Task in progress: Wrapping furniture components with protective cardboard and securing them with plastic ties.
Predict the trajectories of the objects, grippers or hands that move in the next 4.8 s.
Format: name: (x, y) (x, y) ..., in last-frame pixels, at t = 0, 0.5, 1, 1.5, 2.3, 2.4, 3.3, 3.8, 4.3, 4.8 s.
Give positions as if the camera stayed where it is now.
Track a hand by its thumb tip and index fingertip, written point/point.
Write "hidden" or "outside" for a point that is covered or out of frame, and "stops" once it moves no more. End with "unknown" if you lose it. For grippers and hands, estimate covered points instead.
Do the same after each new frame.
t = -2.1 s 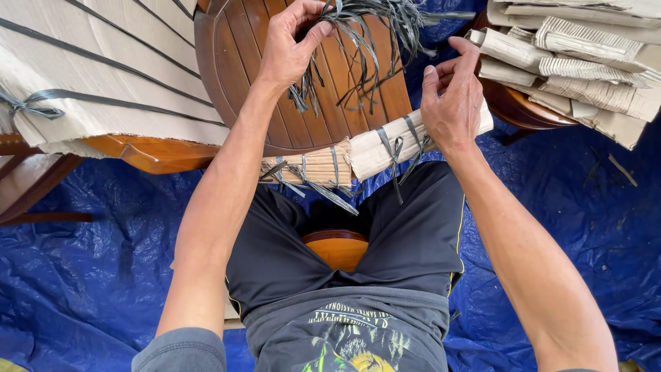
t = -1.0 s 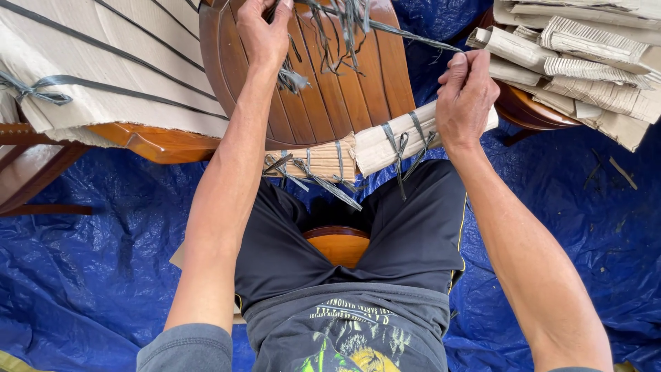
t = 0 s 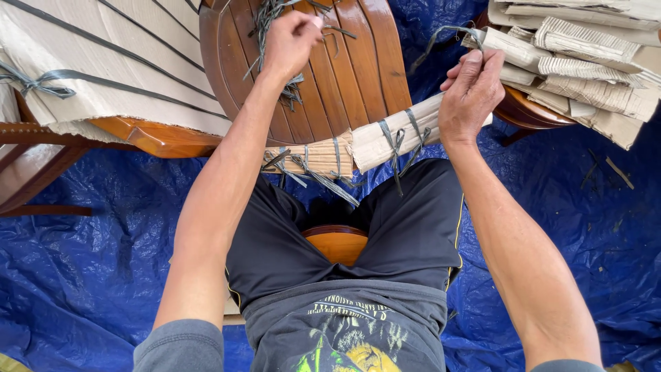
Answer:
gray plastic tie: (446, 31) (444, 61) (492, 230) (366, 186) (394, 122) (382, 124) (377, 191) (389, 186) (373, 186) (369, 182)
left hand: (315, 22)/(315, 19) (427, 34)/(439, 45) (450, 231)/(443, 219) (374, 190)/(367, 151) (385, 129)/(374, 131) (384, 129)/(372, 137) (370, 191)/(382, 186) (380, 189)/(386, 183) (376, 203)/(371, 197) (396, 231)/(397, 226)
right hand: (476, 51)/(466, 66) (443, 89)/(446, 88) (483, 219)/(461, 204) (376, 182)/(365, 185) (366, 167)/(358, 174) (372, 172)/(360, 176) (390, 193)/(387, 202) (408, 183)/(394, 188) (388, 186)/(386, 182) (376, 199)/(377, 187)

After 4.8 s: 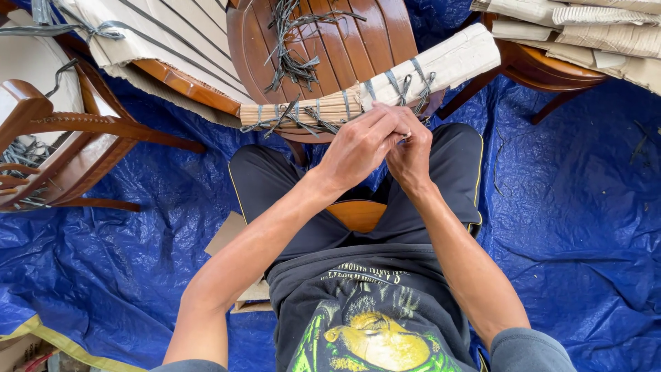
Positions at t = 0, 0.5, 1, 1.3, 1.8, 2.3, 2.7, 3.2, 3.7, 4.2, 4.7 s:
gray plastic tie: (372, 95) (392, 125) (382, 109) (375, 107) (384, 126) (385, 121) (381, 114) (373, 98) (382, 109) (387, 117) (390, 117)
left hand: (400, 136)/(399, 128) (384, 100)/(372, 99) (379, 91)/(367, 93) (369, 71)/(360, 74) (380, 126)/(383, 116) (378, 126)/(381, 116) (367, 119)/(369, 109) (387, 120)/(391, 109) (376, 117)/(368, 111) (379, 110)/(385, 93) (378, 96)/(388, 93)
right hand: (382, 123)/(382, 106) (388, 121)/(391, 113) (384, 120)/(393, 125) (385, 133)/(388, 141) (392, 129)/(391, 135) (377, 124)/(381, 119) (387, 116)/(384, 114) (376, 118)/(380, 111) (386, 108)/(383, 112) (383, 118)/(388, 116) (383, 109)/(391, 108)

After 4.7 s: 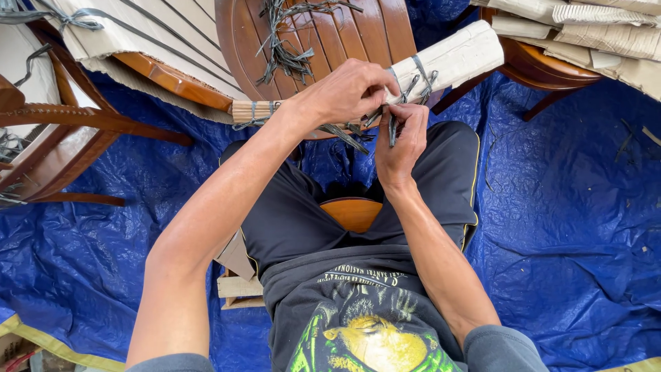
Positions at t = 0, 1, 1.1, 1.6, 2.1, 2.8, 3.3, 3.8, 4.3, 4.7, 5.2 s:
bundle of gray plastic ties: (283, 35) (283, 35) (283, 35) (283, 35) (285, 28) outside outside outside outside outside (294, 2)
gray plastic tie: (390, 116) (378, 120) (381, 115) (384, 103) stops
left hand: (381, 96)/(391, 93) (380, 98)/(378, 94) (381, 89)/(383, 87) (295, 8)/(292, 1) (290, 57)/(282, 50) outside outside outside outside outside outside
right hand: (385, 110)/(394, 109) (378, 136)/(388, 135) (390, 137)/(400, 130) (429, 2)/(435, 16) outside/(419, 15) outside (406, 10)/(415, 12) outside/(415, 5) outside/(456, 1) outside outside/(495, 2)

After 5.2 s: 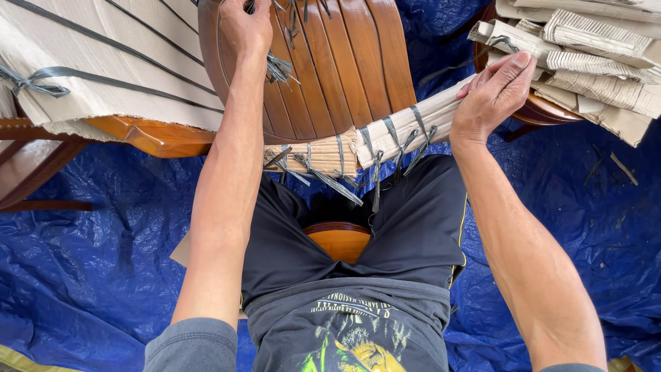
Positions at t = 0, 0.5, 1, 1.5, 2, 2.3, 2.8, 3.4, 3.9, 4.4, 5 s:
bundle of gray plastic ties: (284, 26) (301, 46) (295, 45) stops
gray plastic tie: (485, 50) (453, 53) (461, 69) (473, 183) (507, 164) (440, 146) (446, 153) (455, 164) (491, 147) (484, 129) (471, 154)
left hand: outside/(263, 5) (286, 7)/outside (451, 75)/(442, 86) (460, 217)/(448, 213) (466, 148)/(456, 144) (434, 87)/(410, 99) (434, 106)/(427, 108) (433, 100)/(429, 89) (473, 142)/(473, 131) (476, 135)/(475, 123) (472, 171)/(476, 160)
right hand: (526, 55)/(496, 71) (519, 52)/(489, 70) (470, 91)/(452, 103) (474, 214)/(453, 189) (498, 186)/(490, 176) (444, 138)/(434, 133) (443, 137)/(431, 132) (466, 179)/(459, 182) (495, 142)/(502, 150) (493, 130)/(496, 129) (447, 141)/(450, 125)

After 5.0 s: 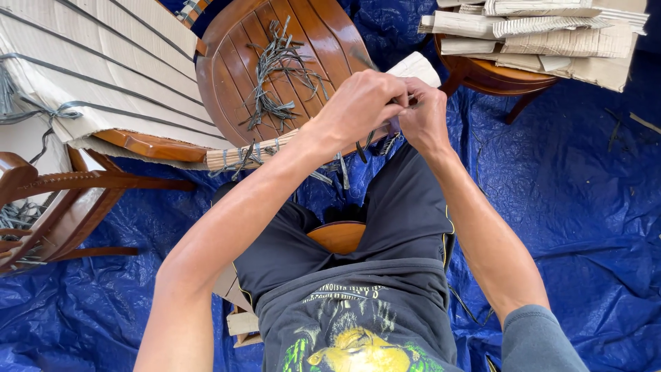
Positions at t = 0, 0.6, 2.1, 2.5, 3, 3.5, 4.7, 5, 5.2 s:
gray plastic tie: (407, 100) (405, 90) (416, 103) (413, 94) (404, 105) (390, 96) (398, 90) stops
left hand: (403, 109)/(404, 99) (392, 73)/(388, 81) (404, 101)/(403, 96) (400, 99)/(391, 98) (383, 69)/(383, 84) (377, 100)/(388, 98) (392, 100)/(388, 97) stops
right hand: (390, 98)/(389, 84) (395, 92)/(394, 84) (421, 106)/(421, 114) (392, 107)/(399, 106) (403, 106)/(398, 104) (399, 98)/(399, 99) (399, 93)/(402, 95) stops

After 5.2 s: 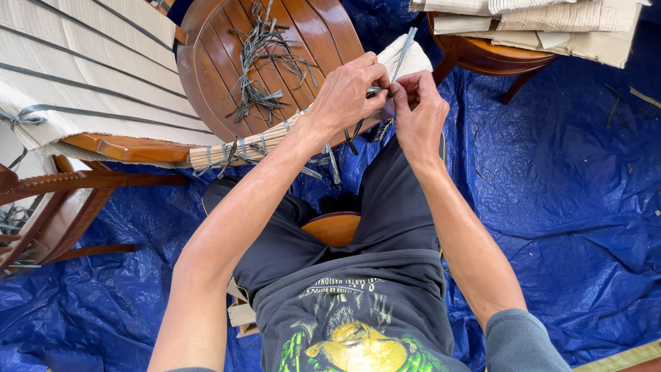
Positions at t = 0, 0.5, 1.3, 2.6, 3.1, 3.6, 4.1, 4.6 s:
gray plastic tie: (393, 81) (388, 79) (389, 82) (380, 86) (383, 76) (391, 72) (397, 76) (404, 75)
left hand: (384, 90)/(380, 86) (385, 93)/(379, 87) (384, 90)/(381, 84) (386, 89)/(381, 84) (377, 81)/(378, 52) (384, 95)/(383, 86) stops

